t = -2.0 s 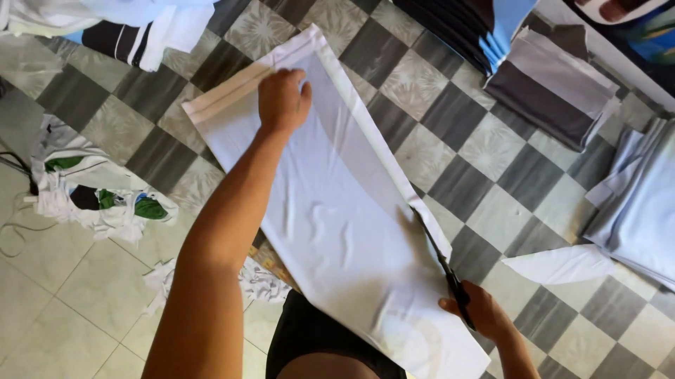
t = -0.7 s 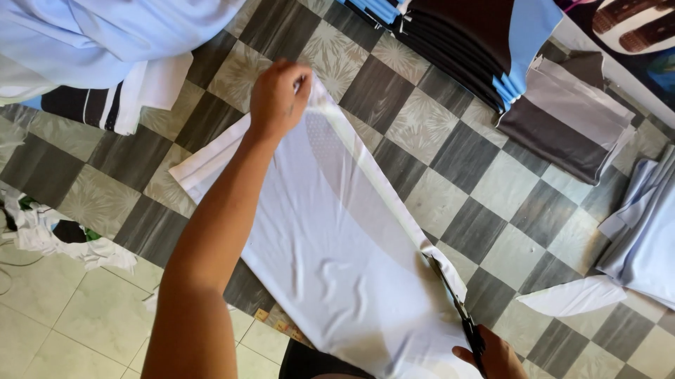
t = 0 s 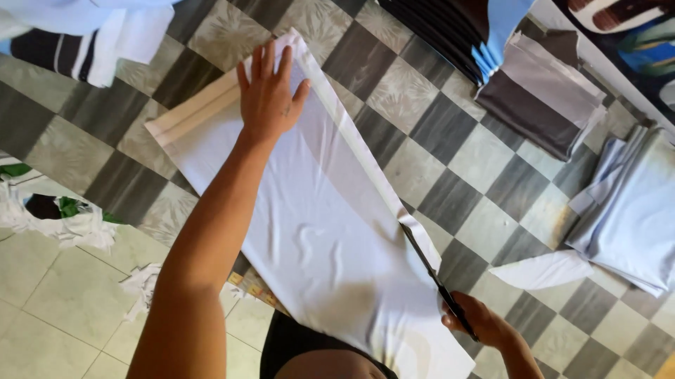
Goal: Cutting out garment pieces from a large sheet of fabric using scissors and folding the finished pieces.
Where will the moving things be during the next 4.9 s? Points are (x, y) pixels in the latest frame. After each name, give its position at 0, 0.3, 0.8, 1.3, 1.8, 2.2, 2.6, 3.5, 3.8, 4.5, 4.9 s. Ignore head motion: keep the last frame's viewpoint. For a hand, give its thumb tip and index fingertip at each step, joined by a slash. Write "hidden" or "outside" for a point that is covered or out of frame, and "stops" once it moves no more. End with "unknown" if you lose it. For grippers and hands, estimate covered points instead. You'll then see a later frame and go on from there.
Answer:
black tailor's scissors: (437, 282) (430, 265) (424, 258) (416, 247) (405, 238) (401, 228) (395, 224) (391, 212) (397, 218) (385, 204) (381, 197)
left hand: (307, 81)/(288, 48) (324, 203)/(301, 173) (308, 211)/(280, 187) (310, 212)/(280, 187) (309, 212)/(279, 186) (309, 212)/(280, 186) (309, 213)/(280, 187) (307, 214)/(277, 187) (336, 171)/(323, 140) (343, 159)/(326, 120) (345, 163)/(318, 117)
right hand: (445, 318)/(451, 317) (430, 298)/(437, 296) (423, 292)/(438, 293) (414, 279)/(427, 283) (402, 268)/(419, 274) (395, 258)/(413, 264) (389, 251)/(409, 257) (386, 238)/(403, 244) (390, 242)/(408, 249) (380, 236)/(399, 242) (376, 225)/(393, 231)

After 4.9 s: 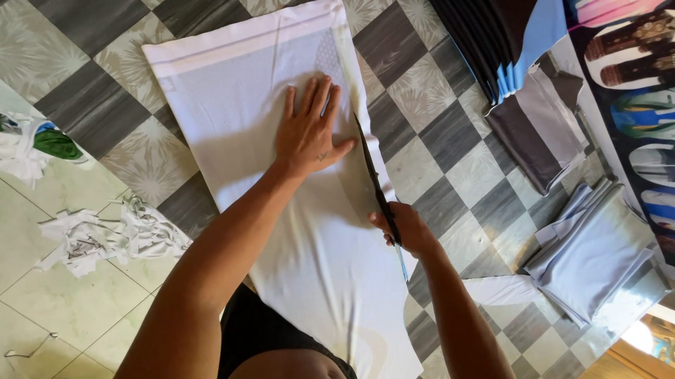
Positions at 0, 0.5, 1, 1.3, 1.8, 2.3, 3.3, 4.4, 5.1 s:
black tailor's scissors: (378, 187) (374, 177) (370, 160) (367, 153) (363, 137) (360, 123) (353, 92) (345, 66) (351, 67)
right hand: (368, 214)/(381, 224) (362, 206)/(379, 218) (359, 187)/(374, 201) (356, 181)/(371, 197) (350, 166)/(369, 183) (347, 149)/(364, 170) (343, 119)/(361, 139) (331, 84)/(352, 110) (340, 88)/(364, 114)

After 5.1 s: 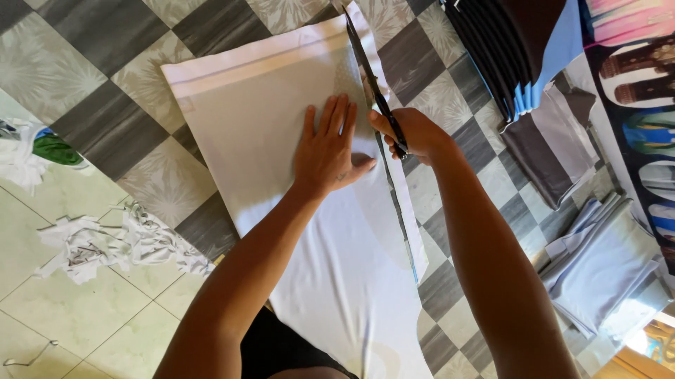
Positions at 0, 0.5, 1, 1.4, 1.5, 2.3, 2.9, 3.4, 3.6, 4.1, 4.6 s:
black tailor's scissors: (374, 89) (395, 111) (373, 84) (404, 158) (408, 168) outside outside (305, 375) (242, 325) (177, 267) (183, 227)
white garment panel: (314, 205) (314, 205) (314, 205) (314, 205) (314, 205) (329, 220) (407, 255) (397, 250) stops
long white fabric strip: (398, 171) (391, 134) (395, 167) (391, 145) (394, 152) outside hidden hidden hidden hidden hidden
leaf-shaped white fabric scrap: (531, 308) (531, 308) (531, 308) (531, 308) (531, 308) outside hidden hidden hidden hidden hidden
left hand: (371, 164)/(353, 104) (372, 165)/(354, 106) (371, 163)/(354, 105) (372, 167)/(355, 109) (373, 167)/(355, 109) (379, 362)/(406, 343) (493, 374)/(509, 340) (220, 161)/(240, 141) (208, 168)/(228, 153) (203, 177)/(226, 154) (205, 177)/(224, 151)
right hand: (363, 111)/(385, 135) (384, 134)/(403, 161) (362, 106)/(382, 130) (392, 181)/(411, 201) (396, 192)/(415, 212) outside outside outside (217, 366)/(212, 362) (137, 291)/(145, 284) (134, 234)/(139, 253)

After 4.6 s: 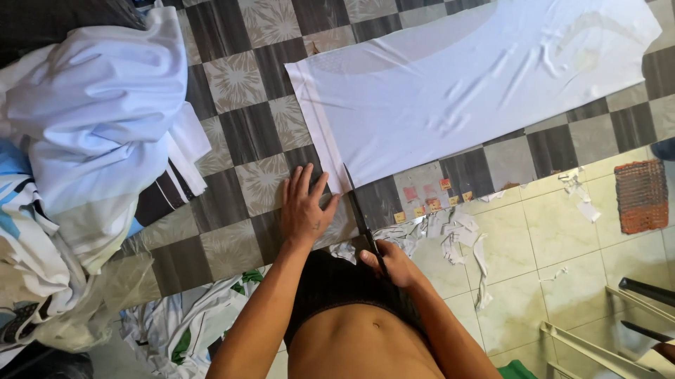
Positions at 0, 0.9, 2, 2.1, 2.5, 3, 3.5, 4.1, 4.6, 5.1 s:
black tailor's scissors: (365, 226) (364, 221) (353, 193) (352, 186) (349, 175) (346, 161) (340, 144) (333, 126) (326, 106) (329, 106)
right hand: (355, 253)/(368, 262) (356, 245)/(369, 259) (345, 214)/(361, 231) (342, 210)/(359, 228) (340, 196)/(355, 212) (337, 183)/(355, 198) (331, 162)/(350, 181) (323, 142)/(344, 160) (317, 123)/(336, 143) (317, 113)/(335, 139)

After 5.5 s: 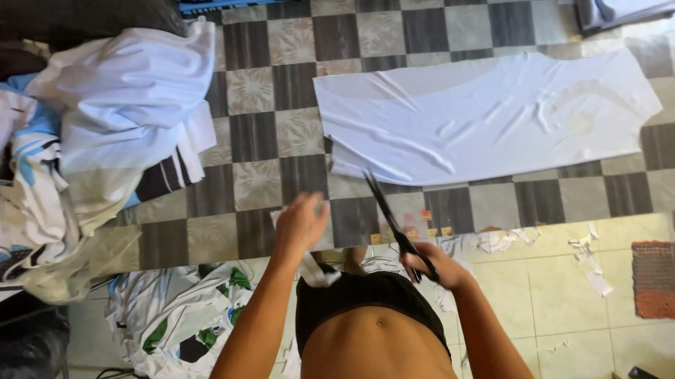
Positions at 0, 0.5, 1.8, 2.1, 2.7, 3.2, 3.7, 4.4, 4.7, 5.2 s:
black tailor's scissors: (397, 230) (468, 262) (634, 191) (651, 181) (645, 170) (646, 171) (648, 171) (660, 168) (654, 169) (651, 171)
white garment panel: (485, 118) (485, 118) (487, 133) (489, 129) (501, 124) (490, 131) (479, 139) (486, 135) (485, 137) (465, 140)
left hand: (326, 210)/(322, 199) (336, 178)/(325, 159) (488, 156)/(482, 140) (401, 160)/(388, 150) (468, 108)/(466, 90) (453, 159)/(438, 133) (493, 135)/(484, 140) (481, 80)/(478, 65) (396, 146)/(378, 150) (381, 142)/(373, 141)
right hand: (398, 255)/(405, 271) (459, 280)/(461, 295) (618, 204)/(609, 218) (626, 195)/(627, 212) (615, 189)/(626, 212) (618, 189)/(628, 212) (621, 190)/(631, 209) (635, 186)/(641, 207) (630, 186)/(635, 207) (624, 188)/(634, 209)

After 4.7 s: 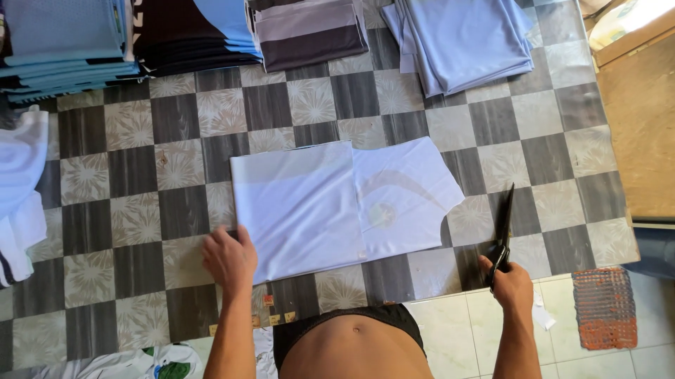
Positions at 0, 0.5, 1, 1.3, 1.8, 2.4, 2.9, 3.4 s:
white garment panel: (343, 208) (312, 217) (365, 199) (366, 203) (359, 208) (377, 217) (483, 62) (450, 34)
left hand: (240, 227)/(224, 231) (207, 232)/(203, 229) (418, 223)/(418, 202) (331, 252)/(309, 242) (323, 260)/(324, 255) (339, 256)/(342, 251) (449, 50)/(451, 41) (431, 85)/(430, 82)
right hand: (481, 259)/(492, 279) (479, 259)/(494, 278) (478, 257)/(491, 275) (476, 261)/(495, 273) (432, 245)/(451, 240) (427, 236)/(420, 233) (562, 23)/(564, 22) (500, 58)/(509, 38)

